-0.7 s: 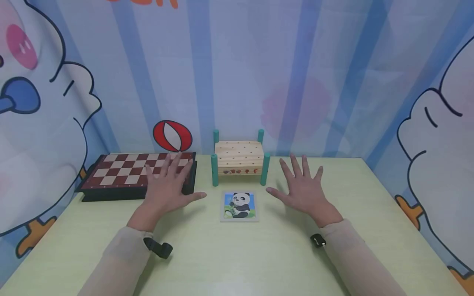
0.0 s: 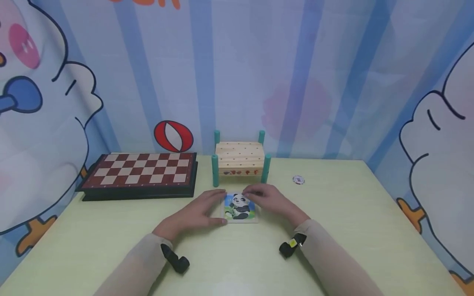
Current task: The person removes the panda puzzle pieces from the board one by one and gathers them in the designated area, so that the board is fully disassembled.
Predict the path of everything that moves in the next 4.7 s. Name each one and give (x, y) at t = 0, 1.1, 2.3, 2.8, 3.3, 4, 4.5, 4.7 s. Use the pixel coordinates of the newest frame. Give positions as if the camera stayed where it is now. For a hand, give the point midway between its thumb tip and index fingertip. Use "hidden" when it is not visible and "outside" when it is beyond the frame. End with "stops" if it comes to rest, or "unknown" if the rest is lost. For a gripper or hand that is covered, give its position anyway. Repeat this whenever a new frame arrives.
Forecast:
right hand: (243, 190) (231, 190) (230, 189) (231, 188) (230, 188) (231, 191) stops

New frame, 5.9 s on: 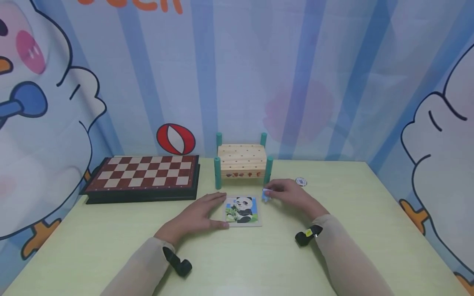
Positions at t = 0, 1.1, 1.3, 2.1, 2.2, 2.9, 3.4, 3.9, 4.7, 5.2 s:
right hand: (261, 188) (265, 191) (265, 191) (265, 191) (265, 191) (264, 189) (247, 191) (235, 195) stops

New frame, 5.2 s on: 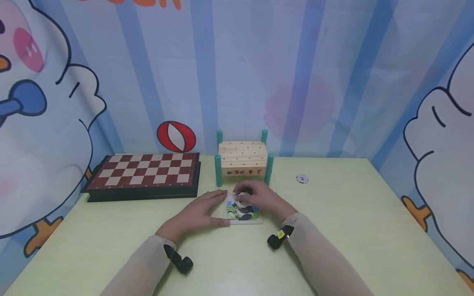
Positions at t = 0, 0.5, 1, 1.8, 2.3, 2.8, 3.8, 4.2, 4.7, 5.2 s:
panda face puzzle piece: (240, 197) (241, 196) (241, 196) (244, 194) (245, 191) (261, 190) (285, 196) stops
right hand: (235, 191) (235, 193) (236, 193) (239, 192) (239, 188) (254, 185) (278, 191) stops

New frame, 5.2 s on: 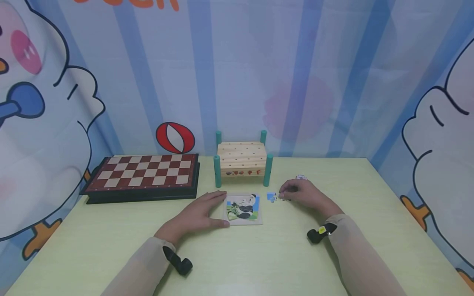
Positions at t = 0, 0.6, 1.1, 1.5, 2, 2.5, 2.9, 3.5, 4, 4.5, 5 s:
right hand: (276, 191) (276, 190) (276, 191) (276, 190) (276, 191) (276, 190) (274, 186) (256, 192) (251, 195) stops

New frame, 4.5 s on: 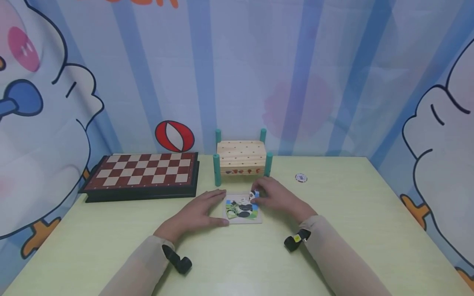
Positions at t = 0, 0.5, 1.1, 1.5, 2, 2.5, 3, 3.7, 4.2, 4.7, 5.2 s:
panda ear corner puzzle piece: (254, 196) (253, 196) (250, 196) (250, 195) (250, 195) (254, 193) (256, 191) (274, 187) (292, 188) (301, 193) (299, 195)
right hand: (251, 193) (249, 193) (246, 195) (246, 190) (247, 190) (250, 188) (252, 185) (268, 181) (286, 181) (294, 185) (293, 188)

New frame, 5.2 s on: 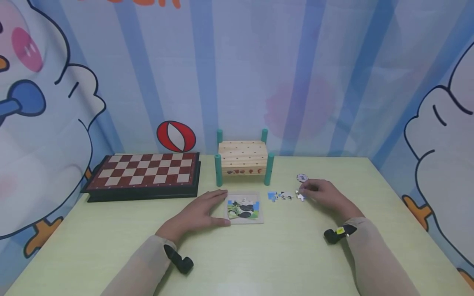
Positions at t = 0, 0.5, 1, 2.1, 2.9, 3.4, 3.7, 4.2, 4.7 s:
right hand: (294, 188) (295, 189) (295, 190) (294, 190) (294, 189) (292, 184) (273, 188) (233, 197) (231, 200)

